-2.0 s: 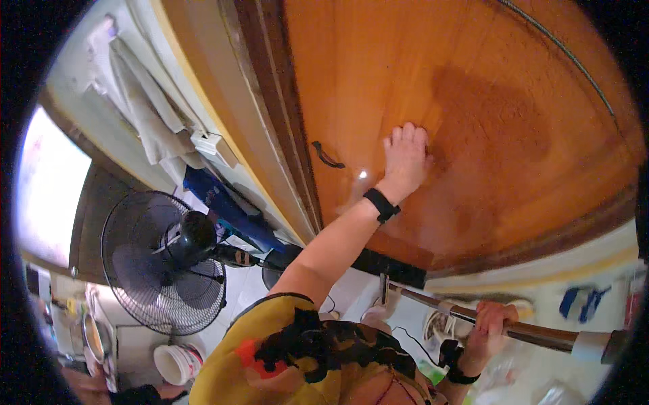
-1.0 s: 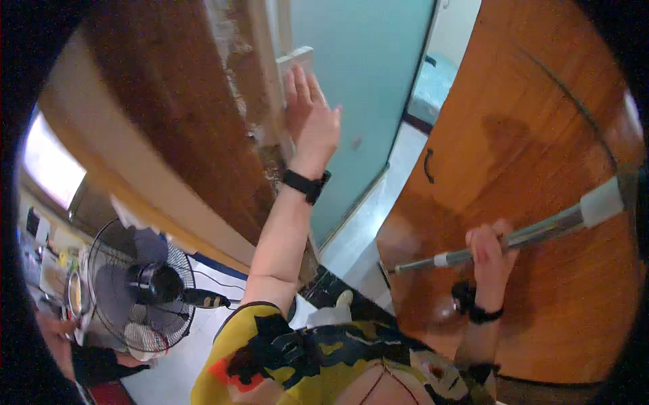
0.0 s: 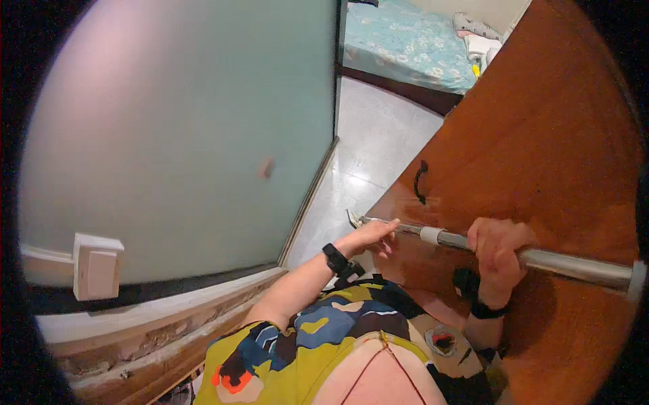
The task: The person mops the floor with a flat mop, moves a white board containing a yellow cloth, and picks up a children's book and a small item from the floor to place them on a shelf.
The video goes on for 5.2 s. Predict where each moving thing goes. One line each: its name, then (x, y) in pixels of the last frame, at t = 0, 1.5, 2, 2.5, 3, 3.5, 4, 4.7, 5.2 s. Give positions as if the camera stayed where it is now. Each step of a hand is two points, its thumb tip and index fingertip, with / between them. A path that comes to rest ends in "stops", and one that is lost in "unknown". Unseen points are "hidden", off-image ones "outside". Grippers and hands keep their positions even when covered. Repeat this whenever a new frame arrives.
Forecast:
flat mop with long metal handle: (454, 241) (398, 79) (403, 72) (358, 48) (345, 43) (365, 57) (350, 53) (292, 65) (289, 71)
left hand: (396, 219)/(397, 238) (419, 98)/(418, 100) (425, 87)/(422, 91) (370, 58)/(371, 60) (355, 55)/(354, 58) (370, 68)/(367, 72) (358, 59)/(354, 64) (298, 72)/(298, 77) (305, 86)/(299, 87)
right hand: (505, 247)/(504, 253) (464, 78)/(457, 82) (476, 69)/(471, 69) (418, 47)/(410, 42) (409, 27)/(398, 25) (428, 26)/(419, 27) (420, 21)/(413, 22) (349, 50)/(337, 47) (347, 54)/(334, 52)

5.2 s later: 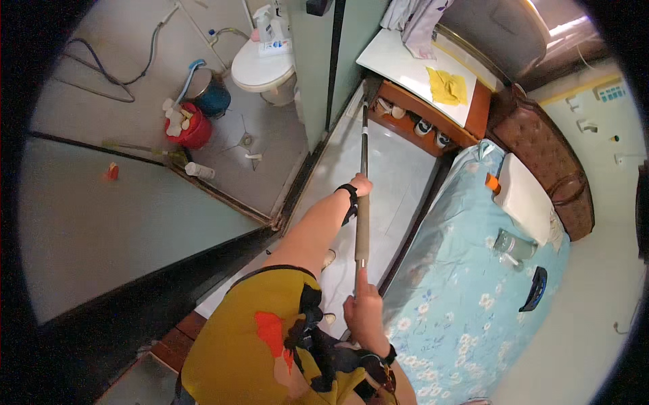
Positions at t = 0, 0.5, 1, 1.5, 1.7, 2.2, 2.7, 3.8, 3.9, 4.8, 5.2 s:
flat mop with long metal handle: (364, 167) (358, 270) (378, 336) (430, 237) (436, 211) (437, 228) (401, 336) (475, 212) (474, 218) (396, 369) (391, 336)
left hand: (362, 196)/(362, 185) (379, 269)/(375, 268) (397, 326)/(394, 326) (437, 228)/(436, 231) (438, 200)/(438, 204) (441, 226)/(440, 228) (414, 315)/(414, 317) (473, 211)/(471, 215) (475, 220)/(474, 221) (415, 344)/(415, 345) (416, 309)/(417, 308)
right hand: (354, 298)/(365, 269) (384, 400)/(388, 382) outside (482, 386)/(480, 371) (495, 349)/(496, 333) (515, 371)/(515, 354) outside (546, 338)/(548, 321) (548, 350)/(549, 329) outside outside

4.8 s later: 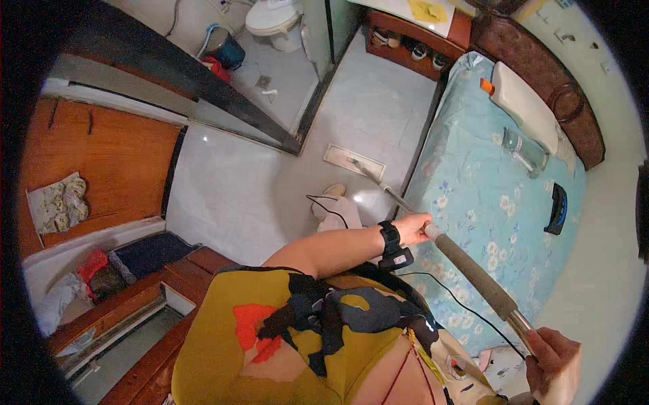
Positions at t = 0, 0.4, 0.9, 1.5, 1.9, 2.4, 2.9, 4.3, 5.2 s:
flat mop with long metal handle: (411, 210) (393, 145) (344, 111) (358, 237) (409, 252) (416, 189) (364, 251) (372, 260) (373, 252)
left hand: (433, 214)/(433, 217) (424, 160)/(424, 160) (387, 121)/(390, 124) (383, 215)/(384, 215) (420, 222)/(422, 225) (436, 181)/(436, 187) (390, 234)/(390, 237) (406, 251)/(403, 257) (370, 220)/(375, 221)
right hand: (535, 357)/(536, 333) (526, 319)/(524, 289) (450, 225)/(430, 195) (479, 386)/(471, 378) (517, 376)/(522, 368) (451, 320)/(455, 317) outside/(468, 399) (540, 397)/(536, 387) (540, 327)/(536, 319)

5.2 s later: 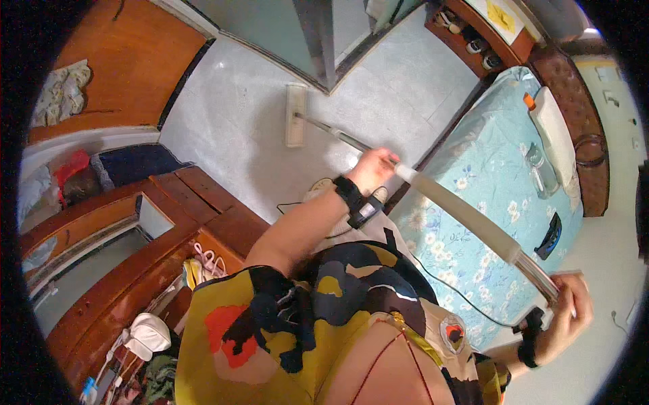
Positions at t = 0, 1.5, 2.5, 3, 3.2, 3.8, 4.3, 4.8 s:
flat mop with long metal handle: (398, 168) (280, 93) (390, 74) (373, 156) (378, 164) (401, 145) (360, 205) (345, 213)
left hand: (389, 152)/(394, 155) (299, 90)/(303, 96) (381, 58)/(390, 56) (381, 120)/(379, 125) (368, 131)/(368, 134) (385, 121)/(389, 121) (347, 181)/(350, 179) (340, 180)/(345, 179)
right hand: (567, 283)/(560, 280) (444, 78)/(439, 86) unknown

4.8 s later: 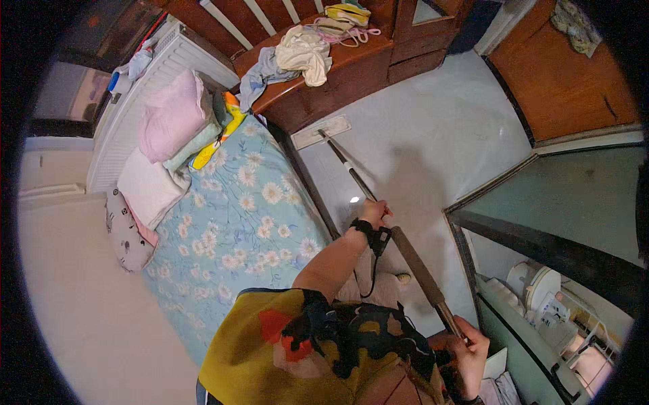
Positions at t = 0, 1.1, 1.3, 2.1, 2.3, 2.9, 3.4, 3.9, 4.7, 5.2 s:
flat mop with long metal handle: (371, 198) (398, 193) (368, 200) (439, 154) (463, 148) (397, 132) (392, 117) (460, 104) (415, 139) (424, 140)
left hand: (386, 201)/(386, 206) (428, 199)/(427, 198) (397, 203)/(395, 201) (450, 166)/(445, 167) (473, 163)/(469, 165) (405, 158)/(406, 158) (387, 153)/(387, 147) (448, 122)/(445, 123) (409, 160)/(410, 163) (406, 163)/(402, 169)
right hand: (454, 338)/(455, 321) (565, 357)/(571, 341) (549, 337)/(547, 334) (592, 245)/(587, 244) (592, 263)/(591, 256) (598, 271)/(607, 246) (572, 210)/(567, 231) (512, 193)/(522, 196) (615, 273)/(613, 257) (606, 221)/(595, 239)

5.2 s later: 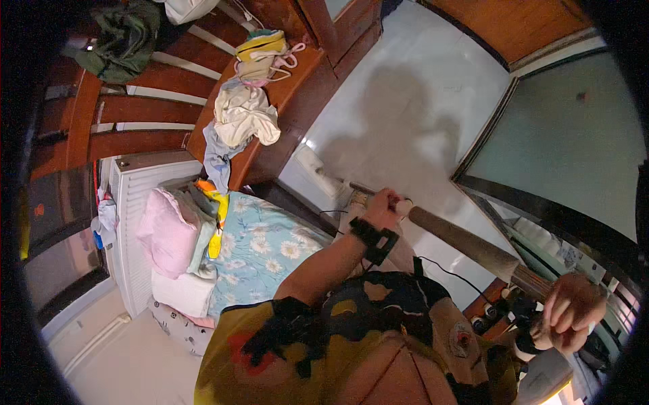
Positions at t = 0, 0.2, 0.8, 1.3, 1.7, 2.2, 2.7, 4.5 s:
flat mop with long metal handle: (401, 205) (433, 179) (460, 133) (454, 134) (449, 63) (479, 34) (477, 52) (472, 40)
left hand: (393, 192)/(392, 200) (426, 175)/(424, 178) (451, 119)/(447, 128) (430, 129)/(429, 135) (433, 82)/(431, 84) (471, 67)/(471, 71) (465, 75)/(467, 78) (453, 66)/(451, 68)
right hand: (579, 322)/(570, 323) (593, 320)/(586, 326) (542, 287)/(540, 287) (564, 266)/(561, 268) (578, 164)/(575, 173) unknown

